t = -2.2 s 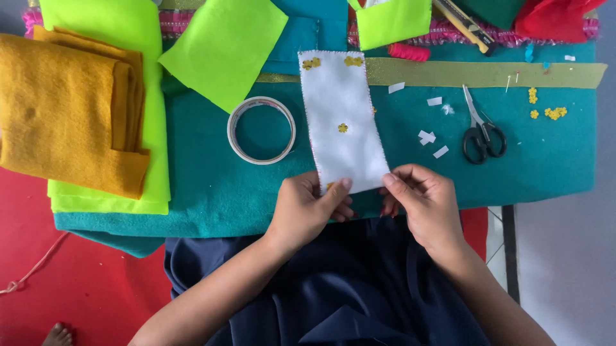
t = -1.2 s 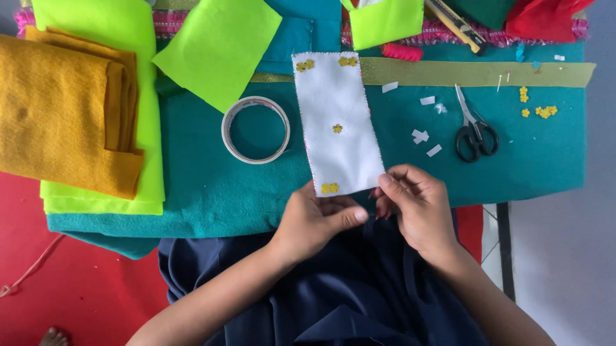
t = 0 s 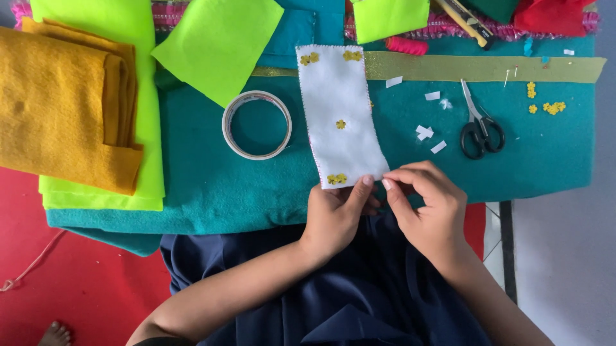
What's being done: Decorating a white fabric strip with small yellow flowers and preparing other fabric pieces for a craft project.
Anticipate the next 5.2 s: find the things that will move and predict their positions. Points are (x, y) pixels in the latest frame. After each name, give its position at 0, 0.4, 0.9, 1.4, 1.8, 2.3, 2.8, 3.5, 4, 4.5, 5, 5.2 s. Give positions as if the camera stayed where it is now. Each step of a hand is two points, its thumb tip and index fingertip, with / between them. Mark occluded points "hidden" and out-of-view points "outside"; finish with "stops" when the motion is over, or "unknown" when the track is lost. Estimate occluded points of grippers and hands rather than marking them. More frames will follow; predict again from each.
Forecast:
white fabric strip with yellow flowers: (340, 118) (339, 120) (338, 117) (340, 118) (343, 120) (344, 120) (339, 116) outside (353, 3) outside outside outside
left hand: (370, 175)/(372, 189) (372, 181)/(376, 189) (374, 177)/(370, 186) (375, 178)/(359, 194) (372, 181)/(362, 193) (371, 182)/(361, 194) (368, 176)/(356, 190) (508, 45)/(504, 18) (361, 84)/(355, 100) (369, 67)/(364, 64) (370, 74)/(361, 55) (368, 75)/(365, 54)
right hand: (391, 174)/(388, 176) (385, 177)/(386, 176) (384, 175)/(386, 177) (385, 178)/(383, 181) (387, 180)/(387, 183) (387, 180)/(386, 185) (383, 174)/(383, 181) (559, 20)/(544, 19) (376, 74)/(375, 79) (381, 63)/(376, 66) (381, 73)/(383, 75) (385, 72)/(383, 74)

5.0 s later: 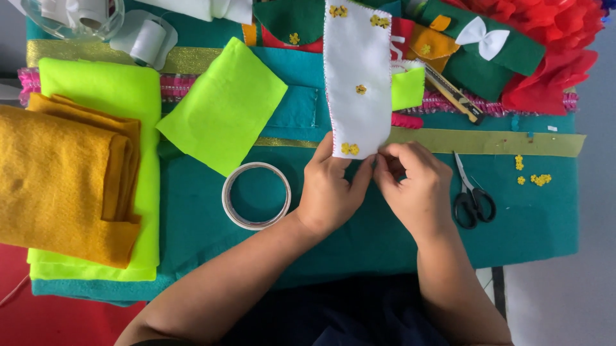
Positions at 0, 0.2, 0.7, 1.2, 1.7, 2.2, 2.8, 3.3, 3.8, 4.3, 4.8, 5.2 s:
left hand: (371, 156)/(362, 137) (369, 156)/(367, 137) (372, 154)/(368, 137) (373, 156)/(372, 137) (374, 158)/(374, 148) (370, 158)/(369, 136) (376, 160)/(379, 135) (376, 160)/(380, 138) (371, 156)/(372, 149) (376, 151)/(374, 160) (373, 153)/(374, 151) (372, 153)/(370, 155)
right hand: (381, 152)/(383, 154) (385, 151)/(384, 154) (392, 152)/(386, 154) (386, 156)/(386, 158) (389, 154)/(386, 161) (401, 155)/(396, 158) (403, 155)/(394, 158) (401, 155)/(395, 159) (397, 156)/(398, 157) (399, 150)/(396, 155) stops

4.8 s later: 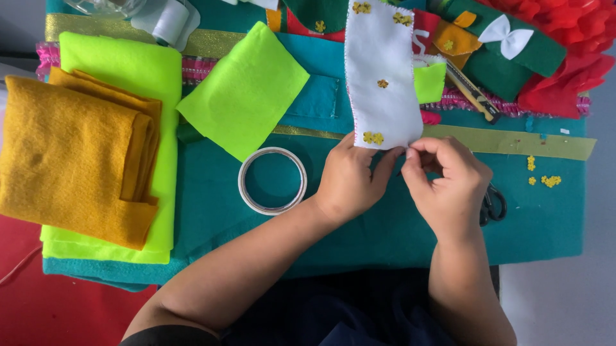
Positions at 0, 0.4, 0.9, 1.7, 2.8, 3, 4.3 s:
small white tape backing strip: hidden hidden hidden hidden (416, 146) (423, 144) (476, 158)
left hand: (392, 144)/(393, 142) (391, 145)/(388, 146) (392, 144)/(389, 148) (396, 147)/(387, 157) (388, 151)/(389, 141) (390, 146)/(392, 140) (408, 149)/(401, 146)
right hand: (416, 145)/(414, 146) (417, 144)/(412, 148) (415, 147)/(412, 150) (418, 149)/(416, 151) (427, 151)/(419, 148) (436, 147)/(430, 144) (397, 168)/(394, 165)

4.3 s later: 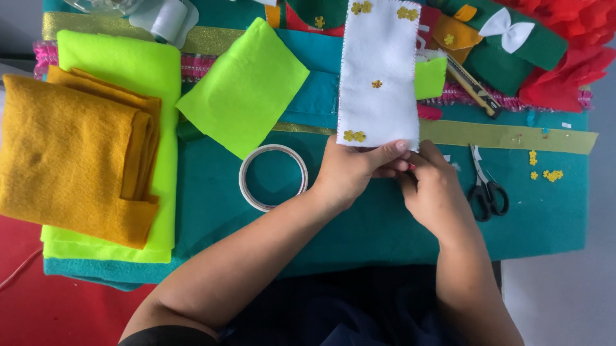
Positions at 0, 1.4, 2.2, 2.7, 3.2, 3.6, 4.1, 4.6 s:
small yellow flower sequin: hidden (453, 160) (425, 151) (408, 146) (406, 141) (404, 144) hidden hidden
left hand: (408, 144)/(401, 141) (399, 145)/(402, 137) (400, 146)/(403, 136) (400, 146)/(406, 144) (400, 147)/(404, 142) (401, 151)/(396, 137) (402, 145)/(390, 129) (401, 143)/(388, 126)
right hand: (398, 164)/(394, 161) (455, 164)/(459, 164) (446, 143)/(450, 141) (415, 140)/(414, 138) (417, 134)/(416, 131) (449, 127)/(455, 129) (576, 169)/(580, 167) (531, 160)/(538, 158)

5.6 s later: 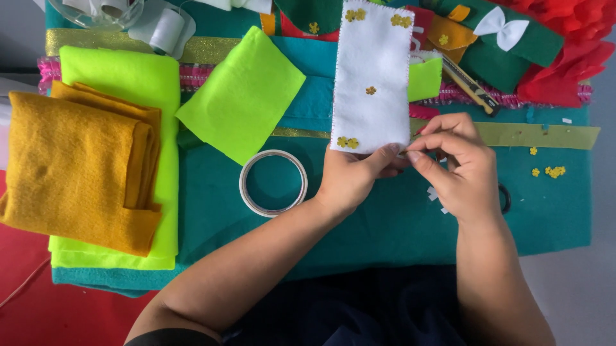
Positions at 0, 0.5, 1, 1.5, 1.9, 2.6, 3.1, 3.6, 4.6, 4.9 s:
left hand: (399, 145)/(394, 139) (402, 144)/(396, 139) (402, 137)/(397, 133) (400, 137)/(396, 132) (403, 135)/(395, 132) (403, 138)/(398, 141) (398, 133)/(388, 136) (398, 135)/(396, 154) (397, 131)/(399, 156) (345, 115)/(372, 105)
right hand: (410, 147)/(412, 147) (409, 145)/(412, 146) (412, 140)/(416, 141) (416, 136)/(423, 142) (409, 138)/(411, 146) (411, 139)/(411, 147) (414, 139)/(411, 148) (423, 130)/(413, 141) (421, 139)/(418, 153) (440, 118)/(416, 123)

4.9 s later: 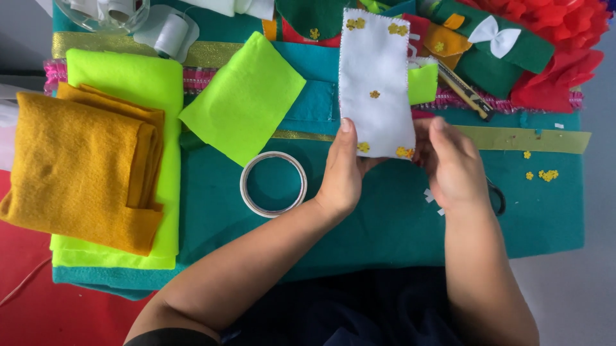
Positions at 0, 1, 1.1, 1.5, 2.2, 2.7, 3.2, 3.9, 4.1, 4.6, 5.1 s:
white fabric strip with yellow flowers: (375, 87) (395, 158) (397, 159) (399, 167) (397, 171) (397, 171) (394, 172) (385, 163) (378, 161) (372, 161) (372, 161)
small yellow flower sequin: (400, 152) (410, 215) (410, 215) (413, 228) hidden hidden hidden (410, 220) stops
small yellow flower sequin: (409, 154) (417, 212) (416, 212) (420, 226) hidden hidden hidden (416, 217) stops
left hand: (345, 118)/(371, 109) (378, 125)/(394, 112) (378, 127)/(394, 116) (367, 118)/(379, 109) (375, 124)/(383, 117) (370, 124)/(381, 114) (366, 121)/(379, 119) (344, 110)/(367, 123) (348, 112)/(330, 74) (402, 255)/(395, 217) (367, 239)/(368, 218)
right hand: (437, 122)/(413, 127) (449, 113)/(464, 140) (445, 102)/(446, 119) (430, 109)/(434, 123) (388, 112)/(400, 87) (383, 111)/(396, 99) (376, 116)/(391, 100) (458, 78)/(452, 65) (530, 107)/(498, 140) (389, 233)/(385, 190) (445, 217)/(430, 218)

